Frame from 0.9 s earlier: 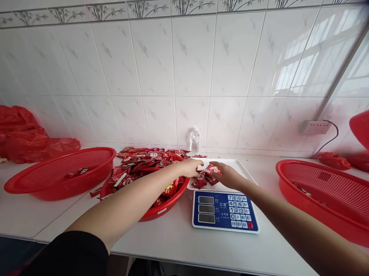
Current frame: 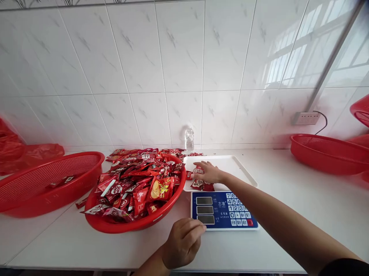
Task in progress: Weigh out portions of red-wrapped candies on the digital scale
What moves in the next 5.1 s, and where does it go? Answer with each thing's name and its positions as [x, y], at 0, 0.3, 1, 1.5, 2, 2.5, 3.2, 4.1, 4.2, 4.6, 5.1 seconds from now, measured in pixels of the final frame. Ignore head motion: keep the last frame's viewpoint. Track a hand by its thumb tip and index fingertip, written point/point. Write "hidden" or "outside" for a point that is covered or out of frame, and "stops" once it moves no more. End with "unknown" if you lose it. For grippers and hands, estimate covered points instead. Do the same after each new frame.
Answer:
handful of red-wrapped candies: [199, 181] [197, 179] [199, 175] [240, 147] [304, 180] stops
left hand: [197, 236]/[207, 231] [187, 228]/[194, 221] [187, 223]/[195, 221] [187, 220]/[193, 219] [188, 217]/[194, 217] [187, 220]/[193, 219] [192, 228]/[200, 229] [164, 156]/[159, 155] unknown
right hand: [192, 176]/[194, 164] [190, 179]/[190, 174] [195, 170]/[198, 168] [238, 141]/[239, 145] [290, 154]/[293, 153] [188, 181]/[188, 172] unknown

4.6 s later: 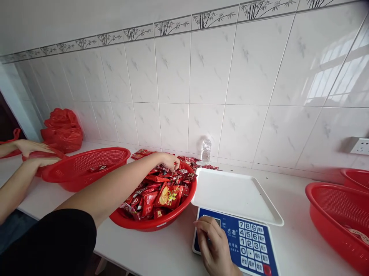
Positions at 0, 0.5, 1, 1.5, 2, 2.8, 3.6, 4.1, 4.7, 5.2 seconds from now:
handful of red-wrapped candies: hidden [189, 157] [214, 189] [214, 189] [214, 189] [229, 192] [219, 190] [219, 190] [222, 194] [217, 189]
left hand: [174, 174]/[176, 171] [188, 164]/[195, 157] [204, 184]/[209, 168] [185, 179]/[188, 177] [205, 168]/[206, 168] [234, 197]/[234, 184] unknown

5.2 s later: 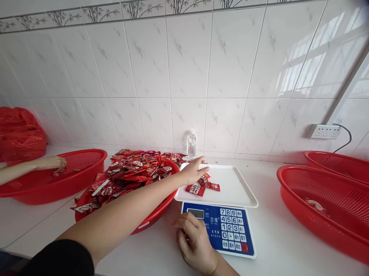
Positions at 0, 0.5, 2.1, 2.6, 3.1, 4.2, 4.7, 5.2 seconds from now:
handful of red-wrapped candies: [202, 186] [202, 186] [202, 186] [202, 186] [198, 188] [196, 185] [195, 179] [204, 168]
left hand: [210, 169]/[206, 158] [170, 235]/[170, 220] unknown
right hand: [182, 231]/[172, 230] [179, 233]/[171, 231] [209, 180]/[209, 178] [213, 178]/[206, 172] [186, 182]/[187, 174] [188, 191]/[190, 175] [192, 182]/[191, 175] [202, 160]/[202, 164]

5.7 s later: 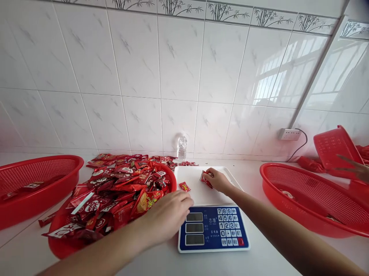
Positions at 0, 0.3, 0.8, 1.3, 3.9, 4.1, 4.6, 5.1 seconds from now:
handful of red-wrapped candies: [206, 179] [207, 183] [208, 180] [213, 192] [178, 153] [160, 154] [57, 159] [39, 192]
red and yellow candy packet: [184, 186] [186, 183] [188, 179] [189, 176] hidden hidden hidden hidden
left hand: [187, 208]/[196, 210] [186, 194]/[194, 195] [184, 187]/[192, 184] [190, 180]/[193, 170] [194, 148]/[193, 150] [178, 140]/[176, 142] [76, 153]/[71, 152] [63, 182]/[53, 177]
right hand: [205, 173]/[206, 176] [204, 175]/[205, 176] [204, 171]/[206, 175] [208, 186]/[211, 188] unknown

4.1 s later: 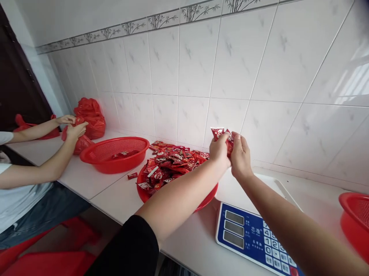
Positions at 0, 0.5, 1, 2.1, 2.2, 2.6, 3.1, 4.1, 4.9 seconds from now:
handful of red-wrapped candies: [223, 139] [144, 133] [132, 152] [127, 151] stops
dark red candy packet: hidden hidden hidden [235, 160] [237, 176] [261, 186] [255, 185] [256, 181] [256, 181]
small red candy packet: hidden hidden hidden hidden hidden hidden [227, 168] [232, 188] [232, 188]
left hand: [230, 132]/[228, 133] [150, 132]/[147, 131] [140, 150]/[136, 146] [221, 168]/[219, 165] [220, 170]/[221, 167] [210, 174]/[209, 169] [229, 167]/[229, 162] [204, 176]/[205, 170] [229, 168]/[233, 162]
right hand: [239, 136]/[231, 133] [247, 159]/[240, 158] [239, 167]/[234, 167] [242, 181]/[238, 181] [242, 181]/[237, 181] [240, 183]/[235, 184] [242, 187]/[238, 181] [229, 190]/[225, 180] [240, 196]/[231, 187]

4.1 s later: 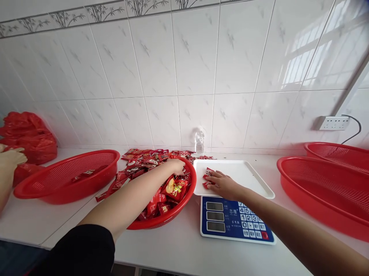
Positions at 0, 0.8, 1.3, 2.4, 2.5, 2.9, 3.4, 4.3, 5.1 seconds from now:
red candy packet with white lettering: hidden hidden hidden [192, 170] [199, 179] [204, 181] [206, 178] [298, 159] [313, 182]
left hand: [184, 178]/[184, 172] [205, 165]/[207, 158] [179, 176]/[182, 168] [198, 169]/[199, 166] [203, 175]/[204, 173] [210, 157]/[212, 150] [205, 215]/[213, 211] stops
right hand: [207, 186]/[204, 177] [217, 189]/[209, 182] [224, 186]/[217, 181] [222, 187]/[216, 181] [222, 185]/[216, 179] [203, 187]/[202, 171] [205, 173]/[206, 173] [303, 157]/[312, 164] [203, 173]/[204, 160]

